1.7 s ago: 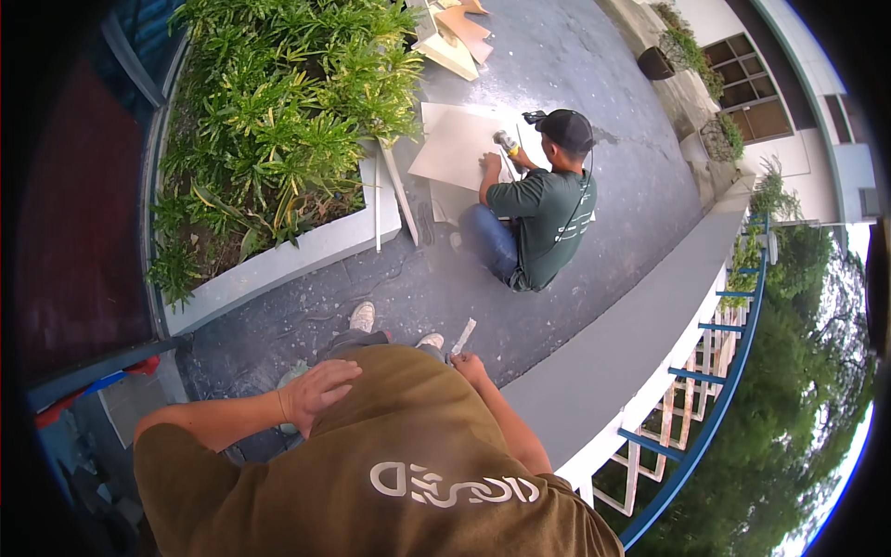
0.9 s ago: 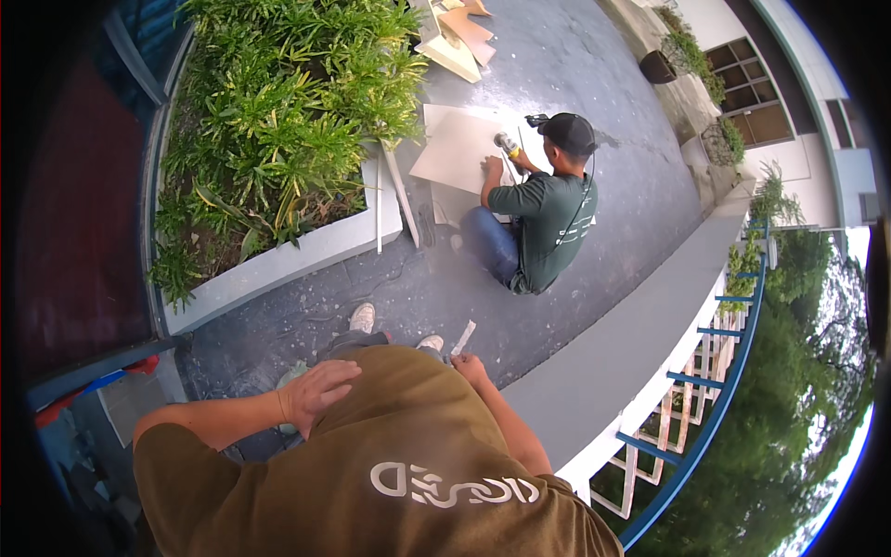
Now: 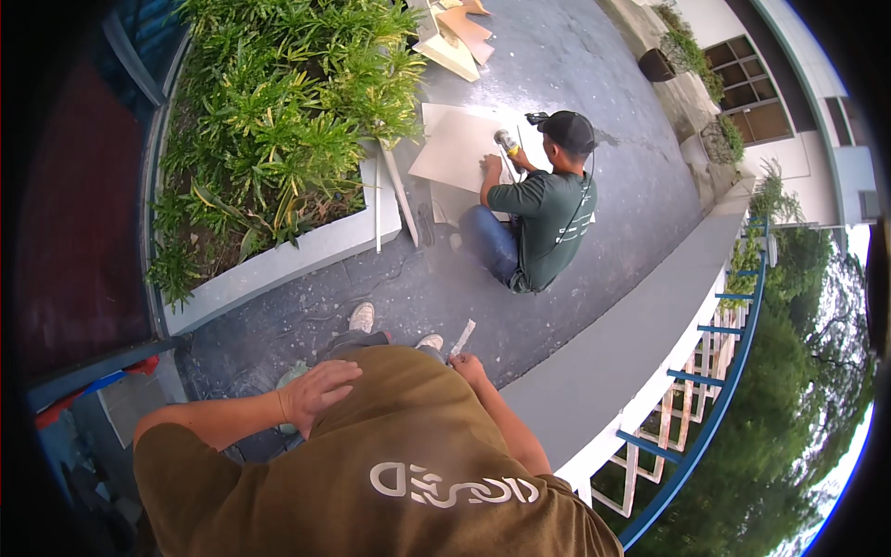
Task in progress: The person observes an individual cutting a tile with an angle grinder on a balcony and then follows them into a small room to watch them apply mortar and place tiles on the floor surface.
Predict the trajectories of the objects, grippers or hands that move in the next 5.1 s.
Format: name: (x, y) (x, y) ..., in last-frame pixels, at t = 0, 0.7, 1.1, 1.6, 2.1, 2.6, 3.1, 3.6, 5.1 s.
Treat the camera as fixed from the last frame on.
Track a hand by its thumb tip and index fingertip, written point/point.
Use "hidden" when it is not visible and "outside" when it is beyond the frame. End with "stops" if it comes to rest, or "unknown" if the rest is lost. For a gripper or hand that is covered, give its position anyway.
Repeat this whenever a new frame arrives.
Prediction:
left hand: (338, 428)/(353, 389) (337, 425)/(352, 386) (337, 423)/(350, 384) (336, 424)/(350, 383) (337, 418)/(350, 385) (337, 421)/(352, 385) (338, 420)/(355, 383) (413, 367)/(416, 367) (578, 400)/(600, 388)
right hand: (449, 356)/(456, 361) (449, 355)/(457, 360) (450, 353)/(456, 357) (449, 352)/(455, 358) (449, 353)/(455, 358) (449, 352)/(455, 357) (449, 353)/(453, 360) (462, 390)/(460, 394) (551, 413)/(545, 418)

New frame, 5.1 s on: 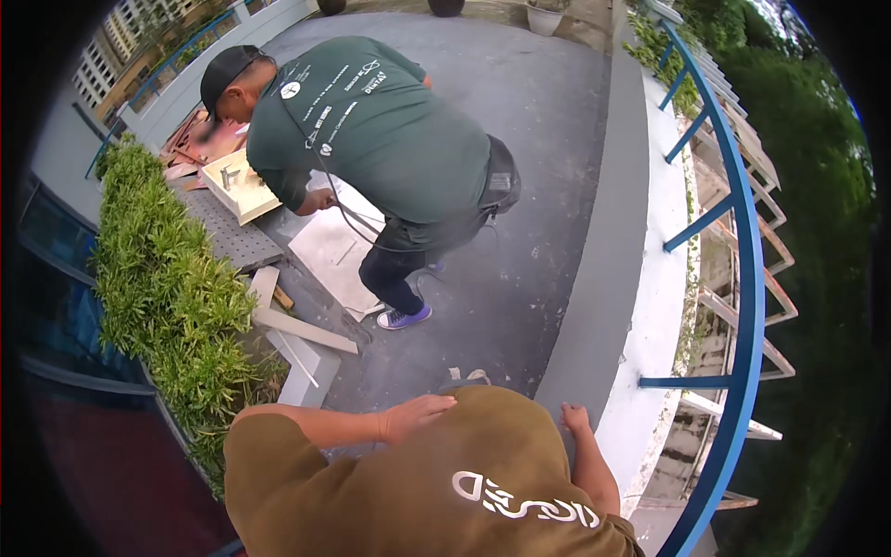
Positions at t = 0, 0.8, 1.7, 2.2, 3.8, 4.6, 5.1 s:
left hand: (434, 443)/(452, 414) (476, 496)/(452, 490) (438, 489)/(442, 494) (430, 513)/(441, 515) outside outside outside
right hand: (560, 406)/(561, 413) (510, 346)/(520, 342) (444, 375)/(451, 372) (380, 393)/(387, 385) outside outside outside

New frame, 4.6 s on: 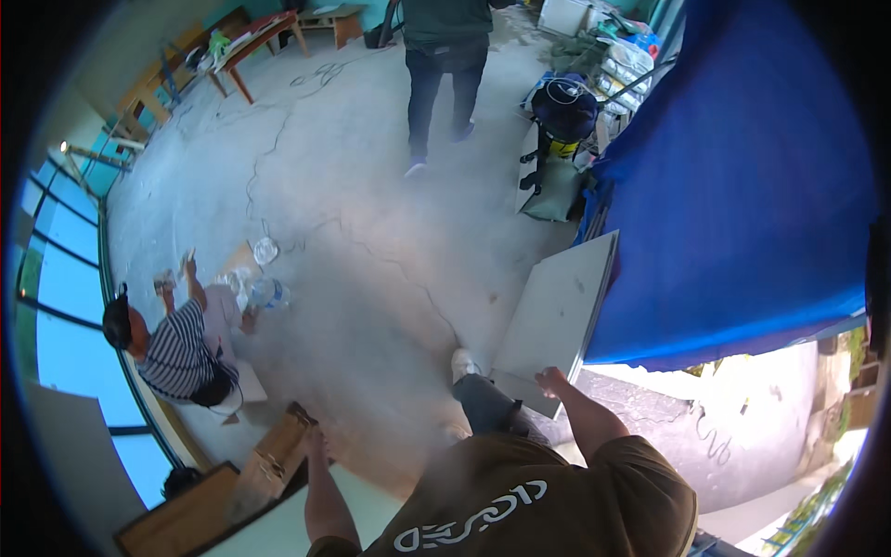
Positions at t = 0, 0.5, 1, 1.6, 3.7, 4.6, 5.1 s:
left hand: (309, 431)/(313, 440) (349, 300)/(350, 306) (355, 245)/(351, 252) (388, 80)/(386, 85) outside (492, 7)/(493, 11) outside
right hand: (526, 375)/(532, 384) (506, 299)/(513, 310) (478, 195)/(485, 204) (477, 131)/(480, 138) (531, 27)/(531, 29) (534, 6)/(536, 9) (531, 2)/(533, 4)

